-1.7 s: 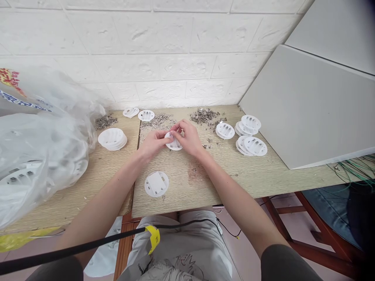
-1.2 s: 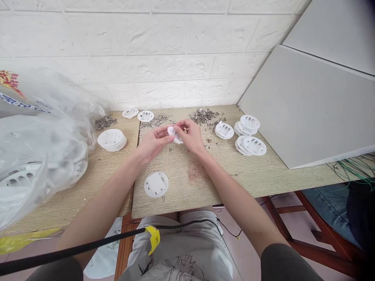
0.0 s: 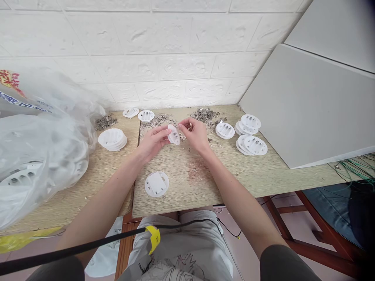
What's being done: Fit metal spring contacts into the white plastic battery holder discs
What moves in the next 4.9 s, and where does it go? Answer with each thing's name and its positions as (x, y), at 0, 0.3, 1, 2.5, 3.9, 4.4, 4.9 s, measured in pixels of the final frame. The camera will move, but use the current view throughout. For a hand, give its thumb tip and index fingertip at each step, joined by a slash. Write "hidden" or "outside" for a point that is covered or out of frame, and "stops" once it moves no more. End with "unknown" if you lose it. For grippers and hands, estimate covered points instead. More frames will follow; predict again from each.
left hand: (173, 129)/(177, 128) (175, 131)/(178, 128) (176, 132)/(179, 129) (177, 135)/(178, 129) stops
right hand: (179, 125)/(178, 127) (177, 127)/(177, 130) (176, 128)/(176, 130) (175, 130)/(176, 134) (175, 133)/(173, 138) (175, 131)/(175, 136) (171, 132)/(174, 134)

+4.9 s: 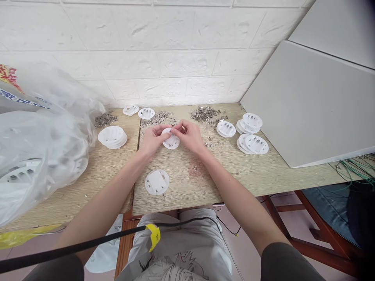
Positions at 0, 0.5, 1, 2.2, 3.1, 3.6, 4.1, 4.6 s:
left hand: (175, 134)/(173, 128) (175, 132)/(172, 129) (173, 132)/(172, 128) (175, 134)/(173, 129) (173, 132)/(171, 128) (174, 131)/(172, 128) (170, 127)/(168, 123) (171, 128)/(169, 123)
right hand: (172, 130)/(175, 132) (173, 128)/(174, 133) (188, 133)/(190, 129) (187, 130)/(185, 133) (169, 141)/(168, 129) (169, 141)/(167, 129) (159, 150)/(158, 136) (160, 150)/(158, 137)

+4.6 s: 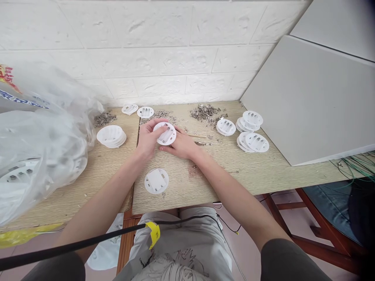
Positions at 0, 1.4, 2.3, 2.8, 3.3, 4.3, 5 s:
white plastic battery holder disc: (165, 133) (164, 134) (167, 139) (173, 136) (175, 138) (175, 133) (170, 130)
small metal spring contact: hidden (182, 137) (175, 131) (177, 129) (174, 130) hidden (174, 126)
left hand: (170, 126)/(168, 122) (169, 127)/(168, 123) (173, 132)/(172, 129) (174, 132)/(172, 125) (175, 128)/(176, 130) (175, 130)/(172, 121) (168, 117)/(171, 124)
right hand: (160, 149)/(157, 136) (185, 138)/(183, 138) (177, 131)/(173, 134) (178, 130)/(176, 133) (177, 130)/(173, 133) (182, 122)/(177, 125) (177, 127)/(173, 130)

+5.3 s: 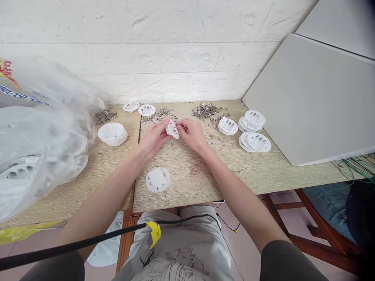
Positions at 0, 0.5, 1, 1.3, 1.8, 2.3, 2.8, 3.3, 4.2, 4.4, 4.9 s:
white plastic battery holder disc: (172, 129) (172, 129) (172, 131) (172, 133) (172, 134) (172, 134) (172, 133) (170, 133) (170, 135) stops
small metal spring contact: (176, 125) (175, 125) (175, 128) (175, 128) (175, 129) (175, 130) (176, 129) (177, 130) (176, 133) stops
left hand: (171, 117)/(173, 124) (170, 117)/(172, 123) (171, 119)/(173, 126) (174, 122)/(175, 129) (173, 122)/(174, 129) (173, 122)/(174, 130) (170, 121)/(173, 129) (167, 121)/(172, 127) (168, 122)/(172, 132) (168, 123)/(172, 131) (171, 126)/(171, 137)
right hand: (178, 126)/(174, 128) (178, 127)/(173, 127) (178, 129)/(172, 130) (178, 130)/(172, 131) (178, 131)/(172, 134) (178, 131)/(174, 135) (180, 130)/(175, 134) (180, 131)/(176, 136) (177, 132)/(176, 139) stops

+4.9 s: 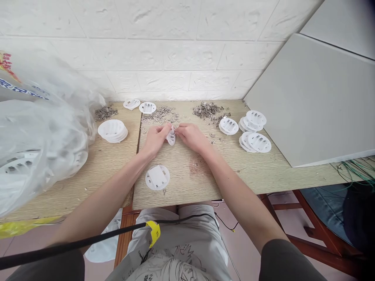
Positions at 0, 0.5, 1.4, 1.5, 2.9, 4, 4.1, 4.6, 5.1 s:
white plastic battery holder disc: (171, 136) (169, 129) (164, 124) (165, 122) (165, 127) (171, 126) (172, 126) stops
small metal spring contact: (175, 131) (176, 127) (176, 122) (176, 124) (175, 131) (177, 129) (178, 130) hidden hidden
left hand: (172, 124)/(172, 135) (167, 118)/(172, 125) (165, 115)/(171, 124) (164, 115)/(170, 123) (169, 118)/(169, 133) (175, 119)/(175, 130) (176, 120)/(176, 129) stops
right hand: (178, 132)/(177, 139) (181, 128)/(172, 128) (180, 124)/(175, 125) (181, 126)/(174, 126) (181, 132)/(176, 134) stops

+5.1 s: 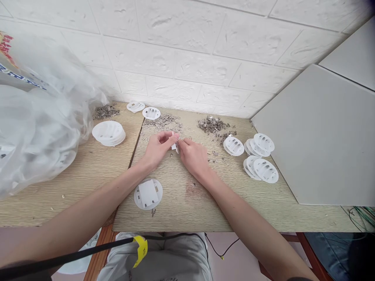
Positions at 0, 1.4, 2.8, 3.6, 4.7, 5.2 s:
white plastic battery holder disc: (175, 144) (175, 149) (174, 167) (174, 167) (187, 159) (182, 149)
left hand: (181, 133)/(177, 138) (182, 143)/(178, 139) (169, 156)/(176, 163) (164, 157)/(168, 166) (183, 150)/(183, 150) (176, 143)/(178, 140)
right hand: (180, 144)/(179, 148) (177, 142)/(182, 145) (188, 133)/(188, 141) (184, 136)/(185, 143) (183, 137)/(182, 144) (185, 135)/(183, 144)

